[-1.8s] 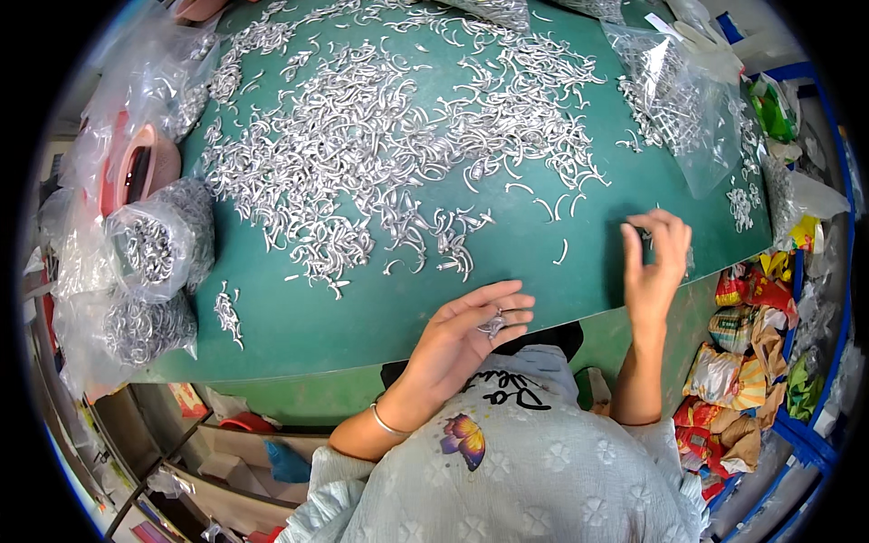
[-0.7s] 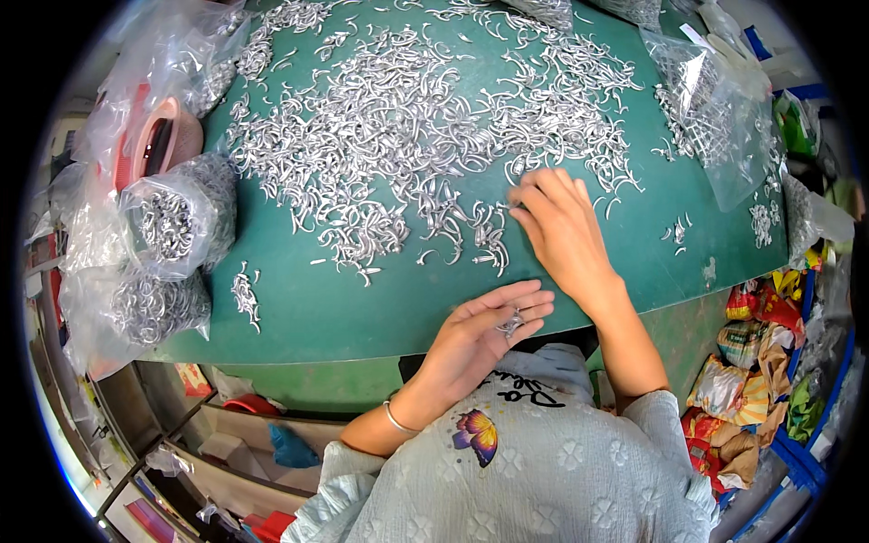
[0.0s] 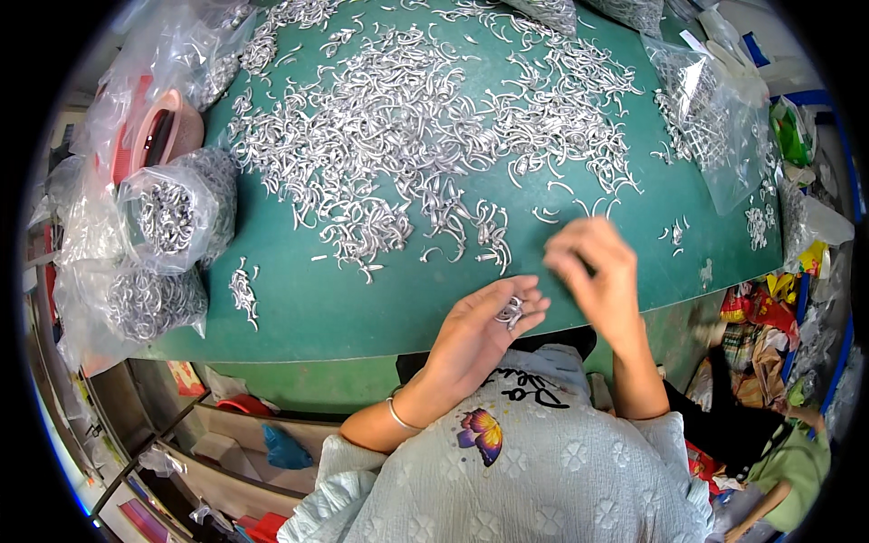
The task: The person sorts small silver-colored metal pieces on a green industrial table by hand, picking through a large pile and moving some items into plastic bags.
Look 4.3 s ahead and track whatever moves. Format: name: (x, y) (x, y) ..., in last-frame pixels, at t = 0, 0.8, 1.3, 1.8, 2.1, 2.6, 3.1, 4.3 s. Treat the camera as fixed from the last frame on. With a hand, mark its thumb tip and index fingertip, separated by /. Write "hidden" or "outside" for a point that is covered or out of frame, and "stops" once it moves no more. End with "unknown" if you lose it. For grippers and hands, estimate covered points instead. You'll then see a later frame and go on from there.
handful of curved silver metal pieces: (511, 312) (493, 336) (484, 345) (505, 328) (503, 342) (499, 338) stops
left hand: (502, 285)/(529, 277) (506, 309)/(528, 302) (499, 317)/(523, 312) (504, 292)/(530, 288) (512, 307)/(535, 312) (508, 306)/(533, 307) (508, 308)/(532, 309) (499, 318)/(522, 299)
right hand: (550, 255)/(558, 238) (506, 259)/(505, 230) (552, 245)/(556, 231) (546, 298)/(549, 286) (550, 226)/(556, 209) (528, 242)/(534, 229) (553, 255)/(564, 234) (520, 226)/(522, 215)

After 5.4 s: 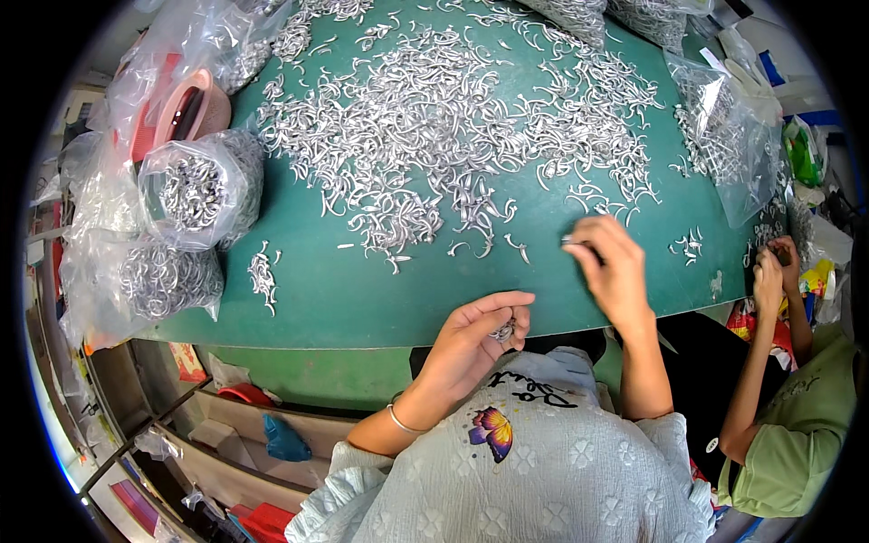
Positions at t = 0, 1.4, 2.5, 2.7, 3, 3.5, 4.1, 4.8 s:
handful of curved silver metal pieces: (504, 330) (494, 329) (494, 315) (493, 323) (480, 326) (515, 312) (533, 305) (534, 299)
left hand: (508, 310)/(532, 298) (499, 302)/(522, 293) (496, 286)/(519, 270) (496, 289)/(521, 279) (489, 290)/(512, 286) (508, 285)/(541, 276) (530, 279)/(559, 262) (544, 295)/(557, 264)
right hand: (574, 246)/(582, 240) (530, 227)/(539, 219) (534, 247)/(540, 240) (527, 249)/(533, 235) (626, 240)/(633, 240) (635, 264)/(640, 262) (561, 314)/(561, 299) (648, 261)/(649, 259)

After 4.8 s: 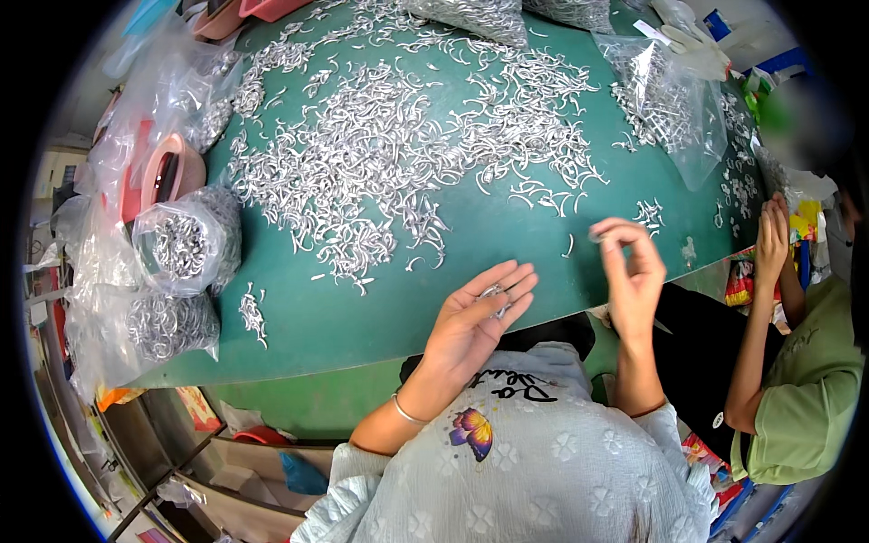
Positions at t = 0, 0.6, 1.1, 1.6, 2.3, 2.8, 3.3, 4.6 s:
handful of curved silver metal pieces: (496, 299) (499, 295) (505, 275) (499, 275) (498, 268) (486, 288) (481, 289) (471, 289)
left hand: (504, 293)/(514, 262) (491, 273)/(514, 249) (487, 255)/(520, 231) (471, 250)/(515, 225) (470, 245)/(512, 217) (487, 257)/(509, 249) (485, 264)/(506, 251) (472, 265)/(493, 250)
right hand: (604, 243)/(604, 240) (603, 232)/(596, 231) (546, 271)/(546, 255) (531, 291)/(531, 277) (531, 274)/(532, 259) (555, 138)/(548, 124) (547, 129)/(549, 119) (665, 162)/(670, 156)

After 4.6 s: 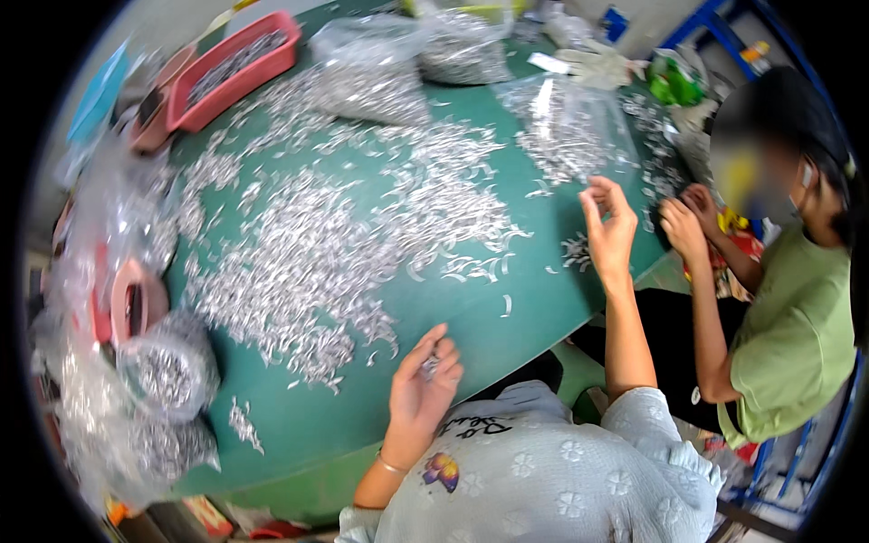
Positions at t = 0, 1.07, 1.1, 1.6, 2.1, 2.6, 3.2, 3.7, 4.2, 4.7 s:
handful of curved silver metal pieces: (430, 365) (433, 360) (433, 360) (435, 381) (348, 414) (309, 426) hidden hidden hidden hidden
left hand: (426, 344)/(442, 325) (429, 343)/(444, 325) (429, 344)/(444, 327) (432, 360)/(445, 338) (308, 406)/(326, 371) (267, 427)/(274, 394) (247, 411)/(247, 402) (264, 407)/(249, 394) (328, 359)/(324, 340) (377, 357)/(369, 341)
right hand: (584, 194)/(587, 186) (411, 273)/(414, 225) (407, 279)/(405, 236) (444, 191)/(428, 194) (448, 286)/(435, 251) (447, 316)/(421, 273) (456, 318)/(428, 282) (447, 316)/(435, 303) (398, 323)/(392, 311) (407, 324)/(402, 316)

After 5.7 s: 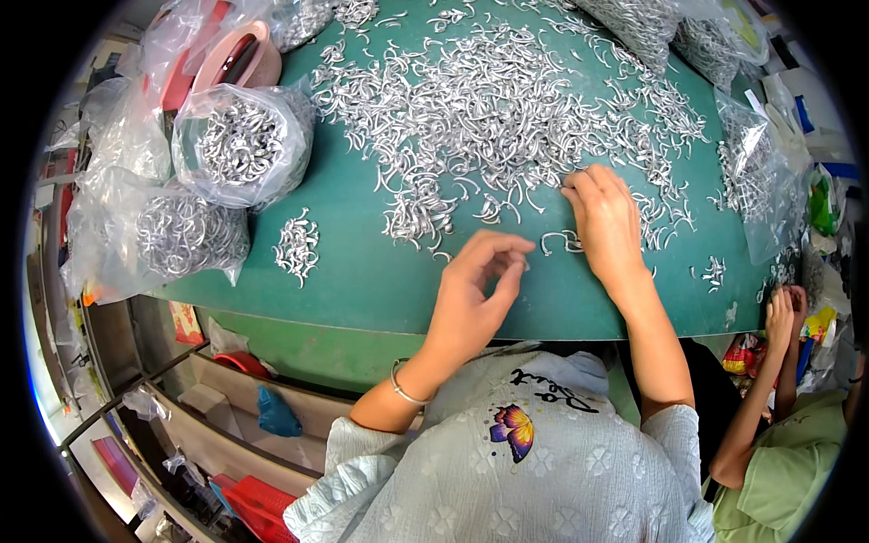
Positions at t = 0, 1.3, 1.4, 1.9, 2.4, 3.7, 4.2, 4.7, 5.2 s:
left hand: (516, 275)/(529, 252) (486, 291)/(509, 266) (482, 287)/(506, 263) (474, 237)/(471, 228) (473, 266)/(493, 279) (462, 298)/(484, 269) (587, 286)/(627, 263) (560, 259)/(585, 240) (487, 194)/(497, 179)
right hand: (571, 192)/(572, 182) (509, 231)/(509, 221) (514, 249)/(509, 235) (529, 226)/(527, 211) (531, 276)/(533, 266) (503, 308)/(507, 289) (648, 282)/(664, 280) (640, 249)/(662, 216) (654, 206)/(657, 193)

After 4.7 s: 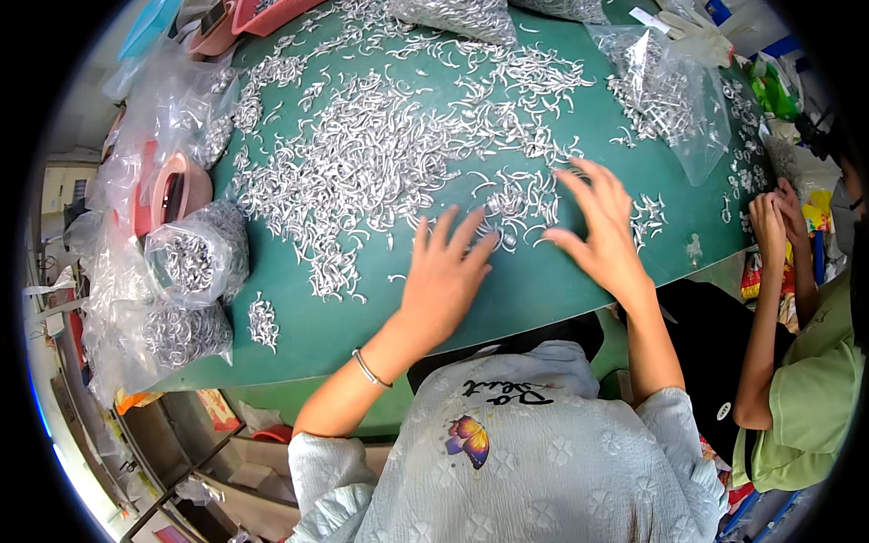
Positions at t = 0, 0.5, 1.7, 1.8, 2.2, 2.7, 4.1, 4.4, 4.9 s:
left hand: (476, 265)/(491, 238) (384, 234)/(385, 218) (482, 280)/(481, 248) (497, 290)/(497, 261) (490, 300)/(494, 275) (489, 304)/(486, 288) (485, 307)/(481, 294) stops
right hand: (553, 224)/(562, 182) (554, 176)/(554, 161) (508, 277)/(506, 268) (517, 256)/(514, 243) (514, 280)/(511, 272) (542, 208)/(545, 203) (558, 186)/(557, 177) (548, 185)/(550, 182) (520, 261)/(517, 250)

